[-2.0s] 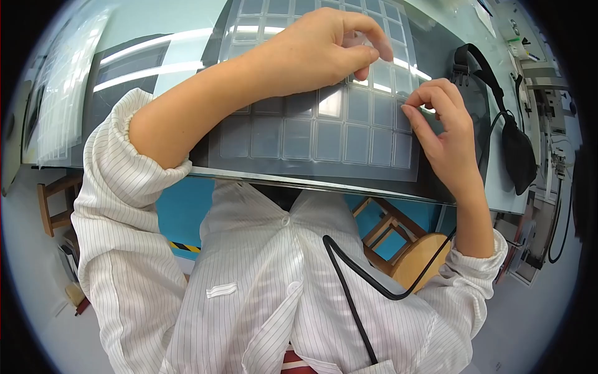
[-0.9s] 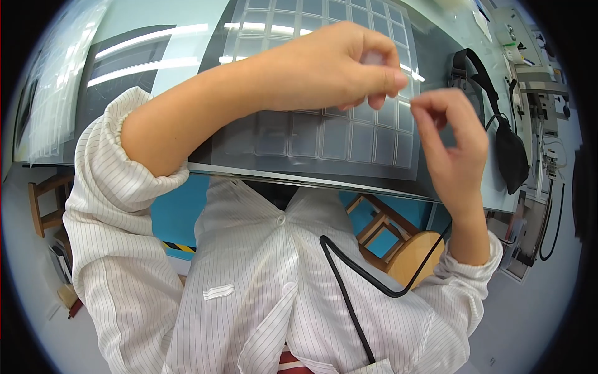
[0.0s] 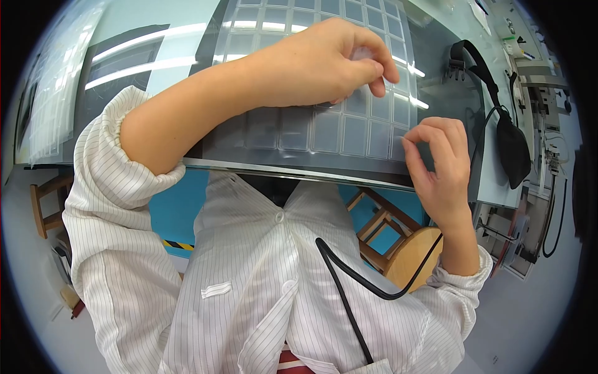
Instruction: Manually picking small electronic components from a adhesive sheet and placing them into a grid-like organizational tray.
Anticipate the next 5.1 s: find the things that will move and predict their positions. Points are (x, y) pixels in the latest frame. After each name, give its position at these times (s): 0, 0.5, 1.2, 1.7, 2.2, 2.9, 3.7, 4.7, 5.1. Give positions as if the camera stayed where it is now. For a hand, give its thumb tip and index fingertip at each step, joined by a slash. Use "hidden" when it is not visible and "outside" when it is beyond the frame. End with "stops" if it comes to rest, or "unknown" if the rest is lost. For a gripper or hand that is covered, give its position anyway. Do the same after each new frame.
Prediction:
bunch of clear film scraps: (362, 54) (348, 26) (347, 33) (353, 35) (353, 35) (357, 38) (332, 13) (334, 14) (359, 52)
left hand: (387, 74)/(385, 82) (370, 43)/(374, 54) (381, 51)/(374, 59) (380, 58)/(376, 69) (370, 54)/(373, 64) (372, 59)/(376, 69) (392, 44)/(369, 55) (356, 30)/(351, 41) (387, 87)/(367, 84)
right hand: (413, 141)/(417, 133) (398, 94)/(393, 83) (390, 99)/(392, 89) (398, 138)/(399, 128) (390, 141)/(389, 127) (390, 138)/(390, 125) (390, 75)/(388, 60) (374, 95)/(370, 80) (389, 82)/(396, 70)

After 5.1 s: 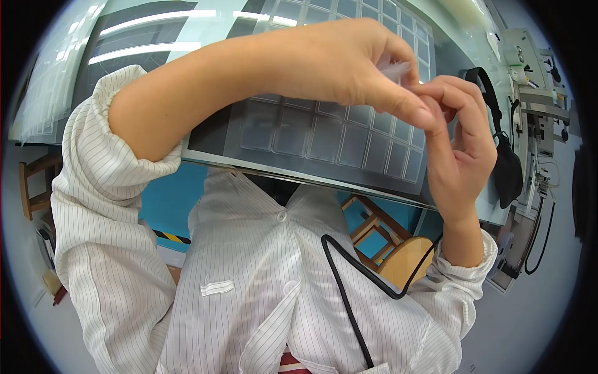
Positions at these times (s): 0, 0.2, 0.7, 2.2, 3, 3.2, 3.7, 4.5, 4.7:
bunch of clear film scraps: (393, 71) (383, 37) (375, 33) (349, 18) (327, 5) (327, 4) (332, 7) outside outside
left hand: (417, 111)/(394, 102) (407, 65)/(391, 70) (397, 54)/(385, 62) (373, 37)/(359, 49) (348, 27)/(339, 39) (349, 26)/(341, 40) (350, 29)/(336, 44) (320, 10)/(315, 26) (320, 9)/(313, 26)
right hand: (415, 104)/(425, 95) (401, 139)/(401, 128) (386, 148)/(387, 136) (375, 101)/(377, 91) (351, 101)/(348, 84) (350, 97)/(345, 85) (349, 92)/(348, 82) (321, 89)/(317, 76) (320, 88)/(314, 73)

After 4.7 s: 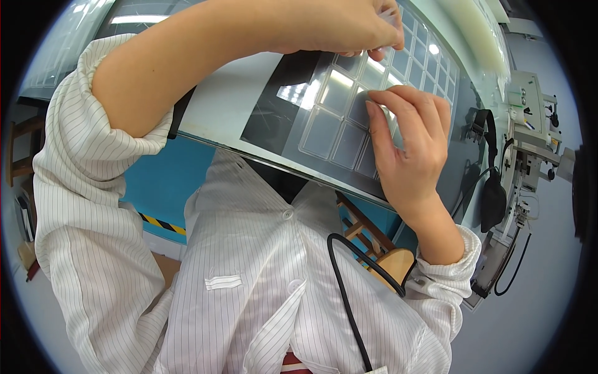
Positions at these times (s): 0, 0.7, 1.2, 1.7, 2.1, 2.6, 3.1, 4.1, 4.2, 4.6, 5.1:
bunch of clear film scraps: (388, 17) (388, 22) (410, 45) (389, 9) (385, 15) (388, 16) (404, 35) (392, 32) (392, 32) (403, 47) (398, 53)
left hand: (401, 39)/(385, 49) (399, 44)/(378, 54) (435, 82)/(396, 78) (401, 34)/(386, 42) (393, 38)/(375, 48) (394, 41)/(375, 51) (428, 72)/(399, 73) (409, 62)/(387, 66) (409, 62)/(388, 65) (438, 83)/(394, 84) (420, 89)/(397, 90)
right hand: (374, 107)/(377, 94) (373, 108)/(375, 100) (423, 79)/(430, 81) (355, 99)/(356, 86) (349, 104)/(351, 90) (350, 98)/(359, 88) (417, 86)/(427, 80) (358, 158)/(363, 147) (359, 157)/(365, 146) (412, 136)/(423, 131) (378, 171)/(382, 159)

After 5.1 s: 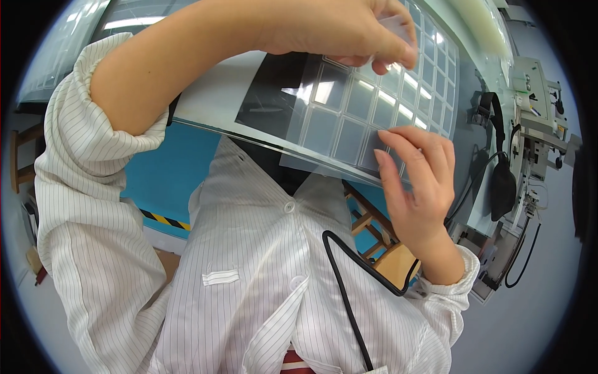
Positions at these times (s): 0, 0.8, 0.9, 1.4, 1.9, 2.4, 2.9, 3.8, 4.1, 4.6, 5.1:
bunch of clear film scraps: (395, 28) (390, 30) (391, 30) (392, 32) (392, 33) (392, 34) (393, 34) (389, 12) (388, 13) stops
left hand: (421, 62)/(398, 66) (415, 61)/(393, 66) (414, 60)/(393, 65) (414, 61)/(391, 68) (412, 62)/(389, 69) (412, 63)/(391, 69) (411, 64)/(388, 70) (406, 38)/(385, 46) (405, 40)/(385, 48) (403, 42)/(382, 51) (404, 47)/(383, 55)
right hand: (385, 152)/(388, 138) (386, 150)/(389, 139) (386, 149)/(389, 138) (385, 151)/(388, 140) (388, 147)/(390, 138) (387, 148)/(388, 141) (387, 144)/(394, 137) (333, 132)/(334, 118) (336, 127)/(337, 114) (339, 123)/(341, 109) (335, 124)/(341, 114)

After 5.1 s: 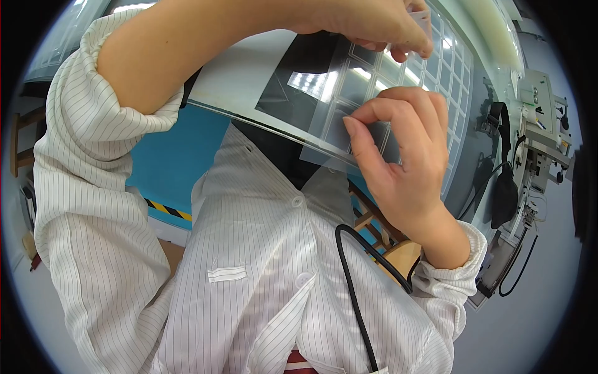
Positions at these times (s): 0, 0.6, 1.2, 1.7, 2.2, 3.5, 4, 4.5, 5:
clear plastic grid sheet: (408, 83) (408, 83) (408, 83) (408, 83) (408, 83) (408, 83) (394, 76) (395, 72) (402, 64)
bunch of clear film scraps: (420, 21) (422, 53) (393, 58) (394, 53) (441, 105) outside hidden hidden hidden
left hand: (430, 53)/(408, 58) (453, 92)/(426, 94) (434, 59)/(408, 57) (435, 56)/(408, 51) (459, 160)/(444, 140) outside unknown
right hand: (356, 123)/(365, 113) (447, 127)/(451, 112) (406, 164)/(413, 153) (409, 161)/(414, 152) (450, 158)/(459, 148) (488, 136)/(489, 112) (460, 93)/(461, 80) (460, 91)/(466, 97) (488, 94)/(486, 97)

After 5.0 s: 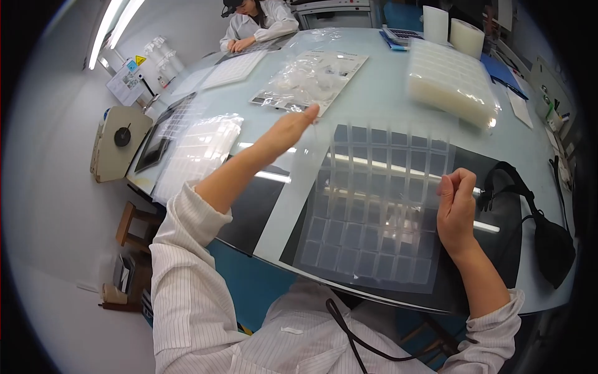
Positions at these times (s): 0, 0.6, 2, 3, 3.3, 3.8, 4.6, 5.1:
clear plastic grid sheet: (376, 204) (287, 210) (197, 162) stops
thin stack of translucent grid sheets: (452, 75) (452, 75) (452, 75) (453, 68) (461, 71) (394, 180) (381, 212) (381, 212)
left hand: (313, 107)/(317, 123) (234, 163)/(242, 158) (292, 93)/(293, 86) (420, 56)/(409, 56) (428, 51)/(420, 55) (327, 199)/(324, 194) (395, 147)/(395, 145) (400, 148)/(403, 148)
right hand: (446, 179)/(450, 182) (428, 188)/(427, 184) (415, 197)/(419, 181) (395, 201)/(397, 186) (413, 180)/(411, 170) (458, 161)/(456, 161) (432, 149)/(431, 146) (436, 149)/(434, 144)

